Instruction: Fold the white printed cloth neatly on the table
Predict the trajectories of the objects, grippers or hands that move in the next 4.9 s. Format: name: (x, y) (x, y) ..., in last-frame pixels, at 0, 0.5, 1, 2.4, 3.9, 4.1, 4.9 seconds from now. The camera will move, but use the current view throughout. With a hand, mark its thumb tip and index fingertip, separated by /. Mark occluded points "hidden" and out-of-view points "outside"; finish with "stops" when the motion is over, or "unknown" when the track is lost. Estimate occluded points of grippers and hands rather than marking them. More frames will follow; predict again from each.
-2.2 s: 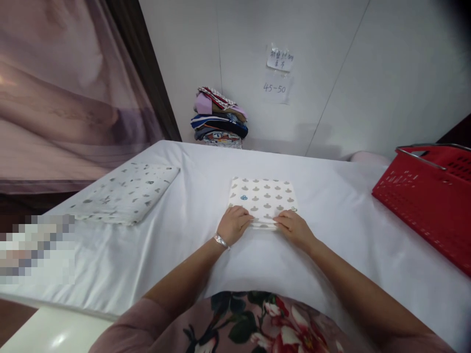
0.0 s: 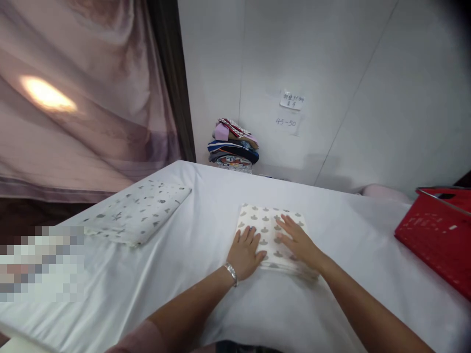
white folded cloth with grey cartoon-head print: (274, 236) (273, 236) (270, 233) (270, 228) (270, 223) stops
left hand: (265, 254)/(262, 237) (263, 254)/(261, 237) (243, 238)/(256, 234) (264, 264)/(268, 252) (278, 251)/(276, 252) stops
right hand: (279, 238)/(276, 222) (271, 222)/(273, 212) unknown

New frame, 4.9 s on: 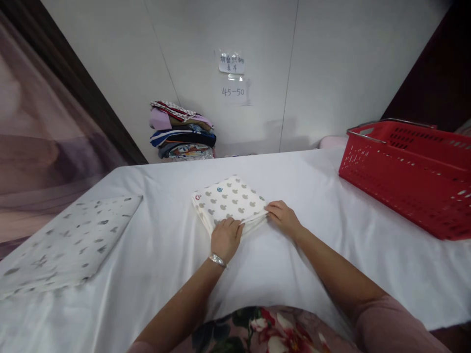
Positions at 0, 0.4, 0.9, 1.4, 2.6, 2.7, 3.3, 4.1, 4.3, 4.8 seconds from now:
left hand: (242, 225)/(240, 228) (243, 227)/(241, 228) (254, 226)/(259, 224) (259, 217)/(264, 216) (263, 214)/(267, 210) (263, 214)/(267, 210) (265, 216)/(267, 215) (264, 217)/(266, 215) (264, 218)/(266, 216) (252, 214)/(254, 210)

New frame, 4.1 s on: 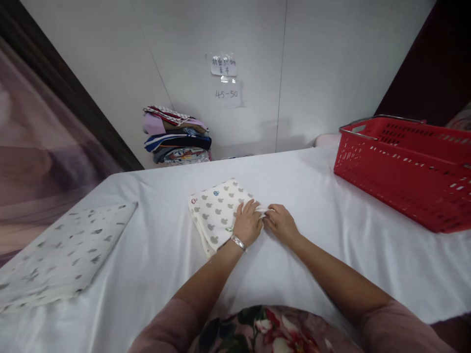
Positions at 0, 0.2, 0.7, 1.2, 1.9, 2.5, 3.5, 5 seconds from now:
left hand: (260, 219)/(262, 217) (260, 219)/(263, 217) (248, 216)/(250, 213) (234, 213)/(232, 203) (235, 201)/(230, 192) (244, 220)/(242, 209) (236, 241)/(237, 227) (205, 225)/(199, 220)
right hand: (266, 218)/(264, 215) (265, 218)/(262, 217) (267, 219)/(264, 218) (266, 216)/(264, 215) (269, 223)/(268, 224) (269, 224)/(266, 222) (271, 227)/(266, 226) (246, 209)/(252, 195)

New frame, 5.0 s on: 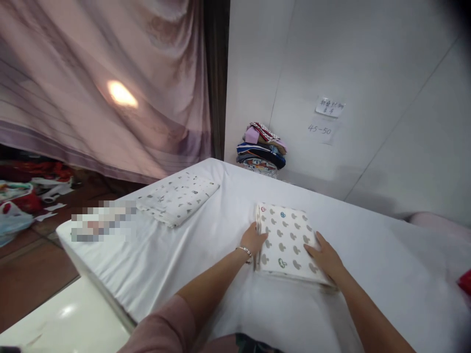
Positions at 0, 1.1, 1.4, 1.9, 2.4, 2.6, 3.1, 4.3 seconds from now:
white folded cloth with grey cartoon-head print: (288, 241) (290, 247) (290, 245) (293, 249) (296, 245) (294, 244) (299, 247) (298, 247)
left hand: (267, 234)/(261, 225) (262, 239)/(262, 239) (262, 239)/(263, 239) (262, 238)/(263, 239) (267, 240)/(267, 235) (267, 242)/(264, 241) (263, 268)/(262, 267) (269, 230)/(265, 233)
right hand: (309, 244)/(318, 233) (267, 220)/(268, 211) (265, 219)/(266, 210) (312, 235)/(320, 227) (315, 236)/(322, 228) (321, 250)/(321, 238) (278, 277)/(271, 268) (273, 289)/(261, 273)

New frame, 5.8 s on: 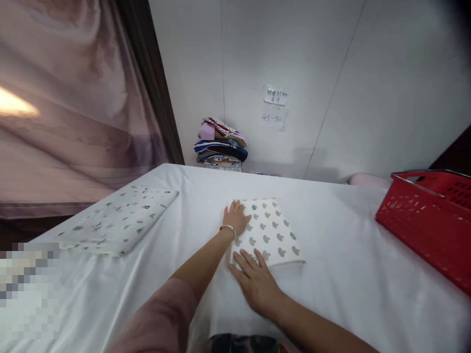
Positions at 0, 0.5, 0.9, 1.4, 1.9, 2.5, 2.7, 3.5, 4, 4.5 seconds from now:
left hand: (250, 214)/(245, 204) (247, 216)/(243, 208) (247, 216)/(242, 207) (246, 215)/(244, 209) (242, 235)/(243, 235) (248, 238)/(246, 244) (248, 240)/(248, 245) (245, 238)/(244, 237) (245, 234)/(245, 232) (246, 232)/(250, 238)
right hand: (244, 283)/(230, 267) (259, 235)/(259, 221) (272, 235)/(272, 223) (290, 227)/(296, 215) (269, 232)/(267, 231) (252, 233)/(253, 237) (250, 236)/(250, 235) (257, 236)/(255, 225) (256, 238)/(252, 227) (248, 240)/(250, 227)

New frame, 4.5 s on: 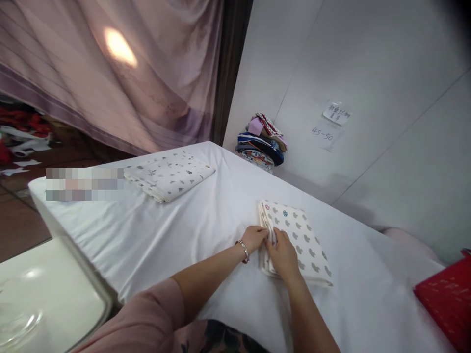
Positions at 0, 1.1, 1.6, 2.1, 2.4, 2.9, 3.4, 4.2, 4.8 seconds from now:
right hand: (268, 239)/(272, 228) (272, 236)/(275, 227) (275, 237)/(274, 231) (277, 239)/(275, 231) (278, 237)/(276, 231) (277, 237)/(275, 230) (276, 238)/(273, 230) (272, 238)/(271, 231) (266, 240)/(266, 232)

